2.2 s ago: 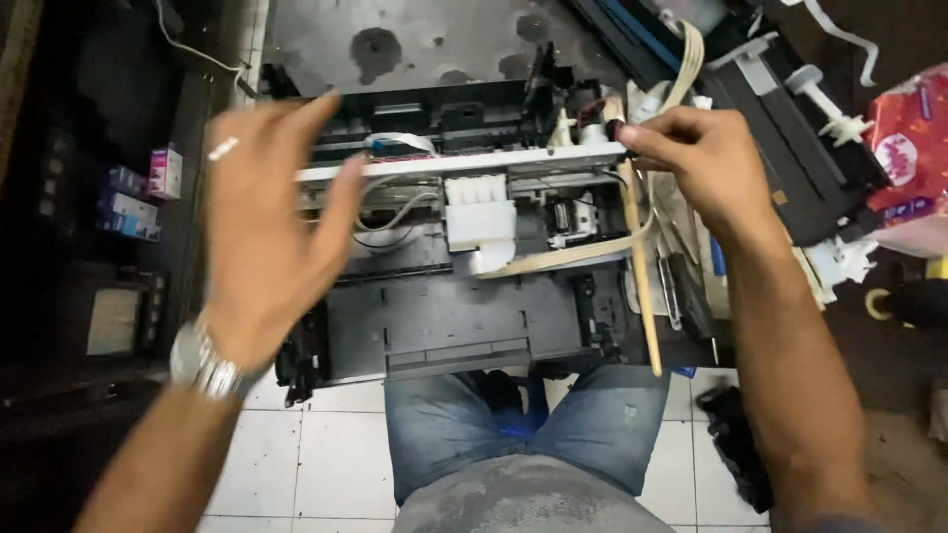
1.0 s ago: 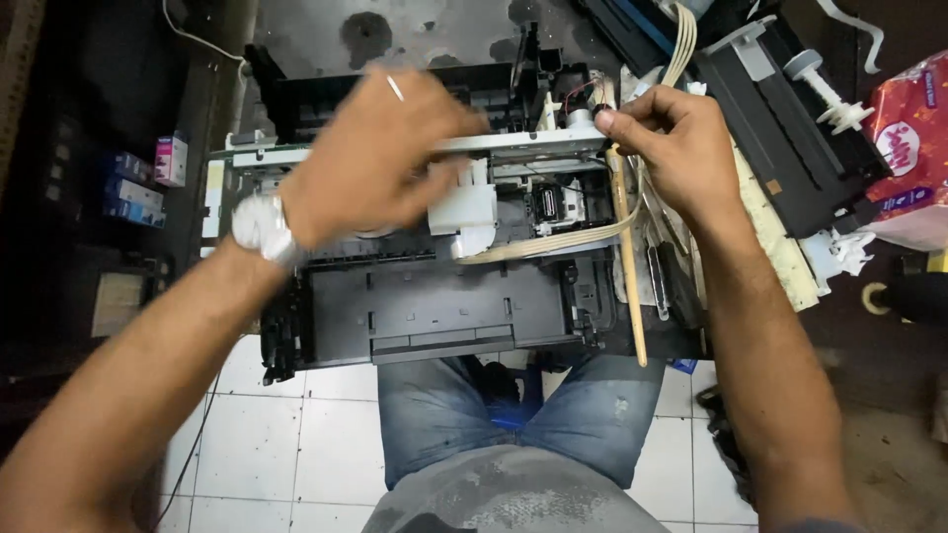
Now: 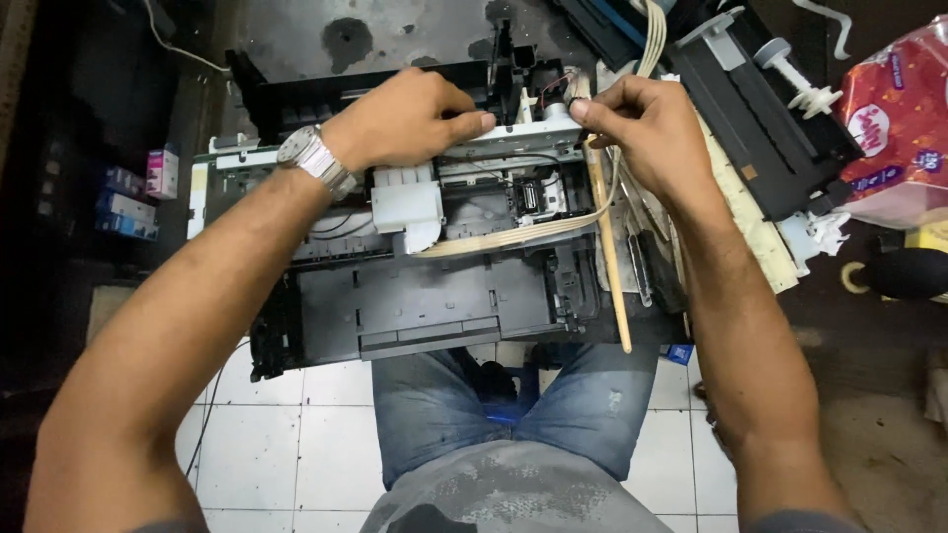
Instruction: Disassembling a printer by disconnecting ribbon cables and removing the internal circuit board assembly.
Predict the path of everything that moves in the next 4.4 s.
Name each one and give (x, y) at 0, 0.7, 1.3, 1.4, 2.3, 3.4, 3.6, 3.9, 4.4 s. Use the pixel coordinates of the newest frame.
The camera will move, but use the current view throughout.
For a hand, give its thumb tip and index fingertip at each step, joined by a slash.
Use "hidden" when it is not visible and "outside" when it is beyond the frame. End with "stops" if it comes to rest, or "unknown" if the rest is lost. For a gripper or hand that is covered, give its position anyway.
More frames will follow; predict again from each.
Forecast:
printer metal frame with circuit board: (388, 157) (399, 151) (405, 148) (407, 147) (413, 148) (399, 151) stops
left hand: (494, 118)/(437, 142) (521, 148)/(513, 105) (538, 137)/(531, 125) (536, 136)/(531, 124) (582, 127)/(585, 121) (557, 126)/(554, 119) (548, 116)/(556, 119) (557, 117)/(558, 128) (551, 122)/(555, 130)
right hand: (571, 108)/(587, 120) (588, 126)/(585, 115) (580, 163)/(585, 113) (585, 155)/(586, 112) (588, 135)/(591, 120) (586, 141)/(599, 128) (588, 141)/(595, 128) (593, 144)/(596, 127) (596, 149)/(593, 126)

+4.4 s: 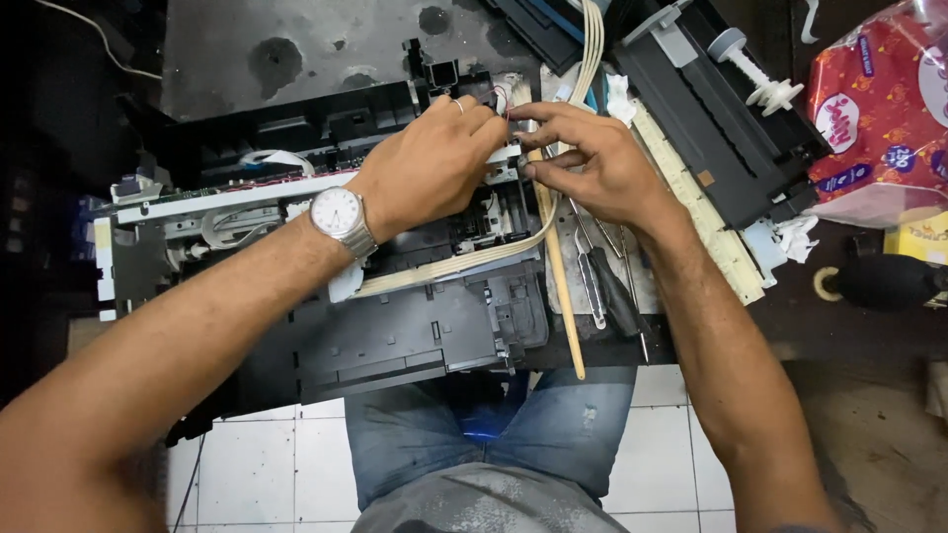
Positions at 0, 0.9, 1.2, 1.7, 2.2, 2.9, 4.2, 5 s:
printer metal frame with circuit board: (311, 190) (313, 185) (315, 185) (313, 186) (311, 186) (313, 185) (313, 227) (325, 224)
left hand: (480, 144)/(483, 153) (492, 158)/(480, 151) (492, 157)/(482, 149) (495, 153)/(476, 152) (496, 155)/(482, 145) (494, 152)/(492, 143) (126, 356)/(110, 353) (176, 387)/(119, 347)
right hand: (526, 172)/(520, 148) (520, 153)/(508, 131) (519, 152)/(510, 133) (520, 152)/(509, 134) (517, 156)/(513, 134) (512, 189)/(508, 128) (550, 232)/(552, 192) (525, 250)/(527, 233)

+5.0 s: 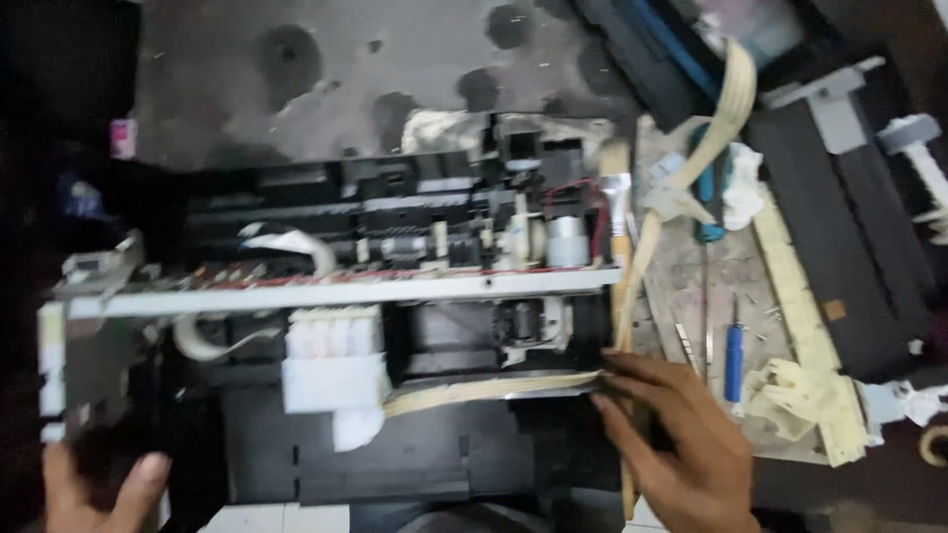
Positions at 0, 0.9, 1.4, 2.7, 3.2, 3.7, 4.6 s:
printer metal frame with circuit board: (341, 298) (352, 280) (353, 283) (348, 269) (329, 294) stops
left hand: (155, 462)/(87, 410) (25, 429)/(57, 412) (36, 414)/(65, 417) (68, 395)/(80, 386) (65, 393)/(79, 393) (66, 394)/(81, 397) (61, 404)/(80, 407)
right hand: (597, 403)/(603, 379) (615, 282)/(631, 272) (612, 280)/(625, 270) (651, 302)/(656, 273) (615, 299)/(627, 268) (624, 298)/(621, 258) (619, 275)/(629, 246)

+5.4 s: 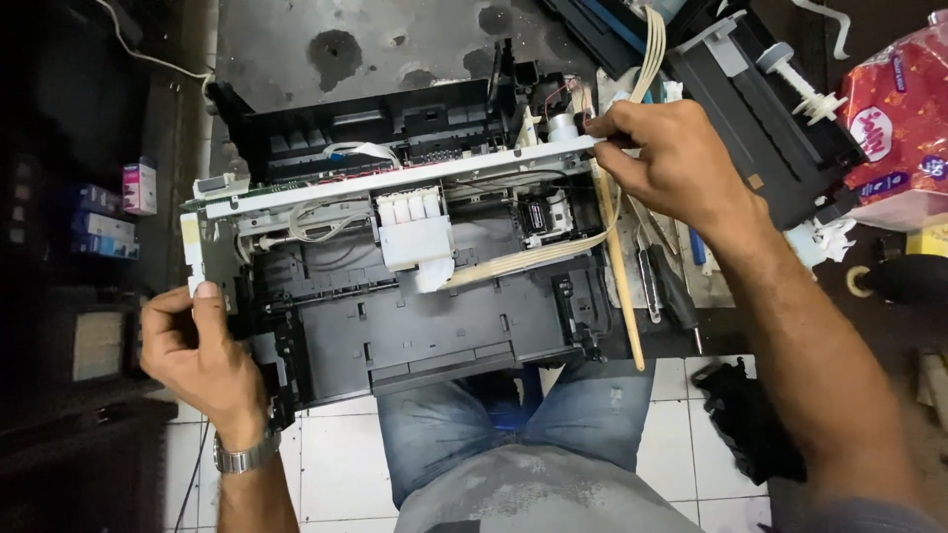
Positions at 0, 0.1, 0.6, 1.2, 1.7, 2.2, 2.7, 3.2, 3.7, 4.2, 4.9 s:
left hand: (204, 288)/(205, 299) (203, 288)/(204, 299) (201, 285)/(203, 297) (190, 277)/(201, 313) (155, 260)/(119, 264) (468, 77)/outside (477, 82)/(452, 49) (471, 77)/(442, 71) (469, 87)/(439, 91) (473, 87)/(444, 92) (515, 139)/(459, 57)
right hand: (596, 142)/(591, 133) (590, 148)/(586, 131) (587, 139)/(586, 121) (586, 141)/(594, 126) (584, 142)/(600, 121) (589, 139)/(610, 117) (611, 136)/(632, 113) (736, 253)/(716, 290) (459, 295)/(472, 253) (412, 298)/(437, 252) (627, 360)/(610, 374)

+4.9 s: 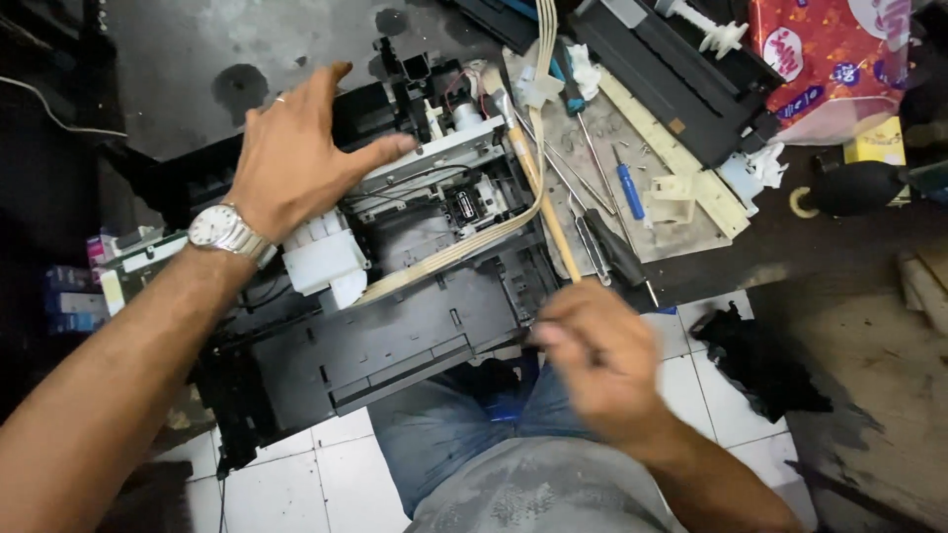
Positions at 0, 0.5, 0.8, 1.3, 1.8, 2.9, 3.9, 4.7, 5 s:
long black-handled screwdriver: (607, 237) (607, 237) (607, 237) (607, 237) (607, 237) (607, 237) (607, 237) (619, 245) (655, 249)
left hand: (405, 137)/(344, 67) (421, 164)/(353, 64) (421, 161)/(351, 66) (420, 160)/(349, 65) (414, 144)/(350, 64) (401, 116)/(351, 71) (373, 101)/(349, 76) (386, 101)/(351, 66) (387, 105)/(350, 69)
right hand: (549, 331)/(543, 348) (485, 221)/(472, 194) (468, 206)/(472, 192) (480, 207)/(485, 188) (520, 223)/(504, 196) (642, 140)/(635, 128) (571, 180)/(568, 166) (592, 175)/(587, 178) (599, 189)/(614, 186)

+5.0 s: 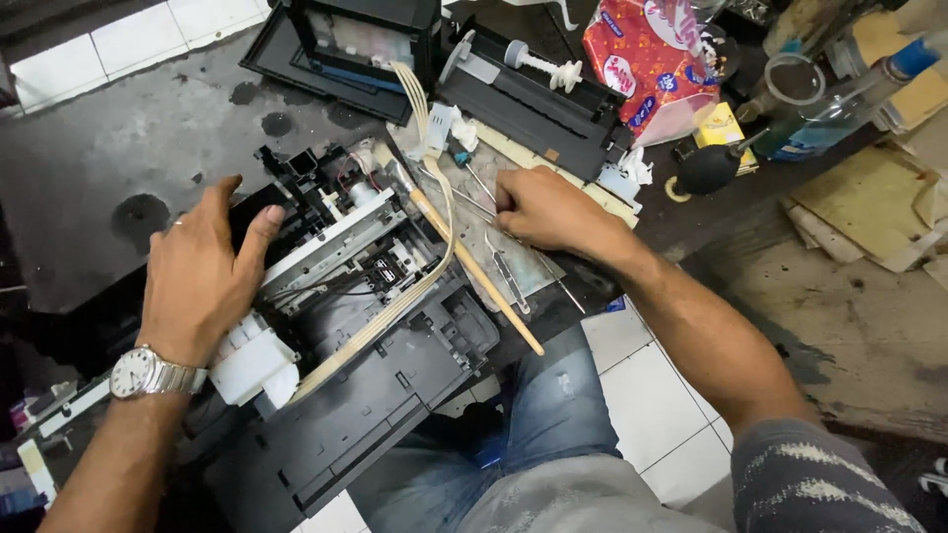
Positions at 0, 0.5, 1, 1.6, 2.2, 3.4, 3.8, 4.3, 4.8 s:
long black-handled screwdriver: (563, 262) (606, 281) (491, 186) (457, 198) (442, 201) (485, 195) (409, 125) (266, 134) (258, 147)
left hand: (273, 207)/(236, 180) (265, 204)/(238, 183) (273, 204)/(240, 183) (250, 206)/(236, 191) (255, 206)/(235, 188) (306, 226)/(234, 172) (279, 221)/(242, 177) (253, 227)/(259, 171) (250, 223)/(259, 175)
right hand: (501, 223)/(511, 217) (564, 233)/(571, 228) (507, 157)/(528, 158) (506, 46)/(542, 44) (501, 19)/(502, 20) (493, 87)/(475, 67) (372, 127)/(369, 128) (276, 137)/(303, 159) (271, 159)/(291, 171)

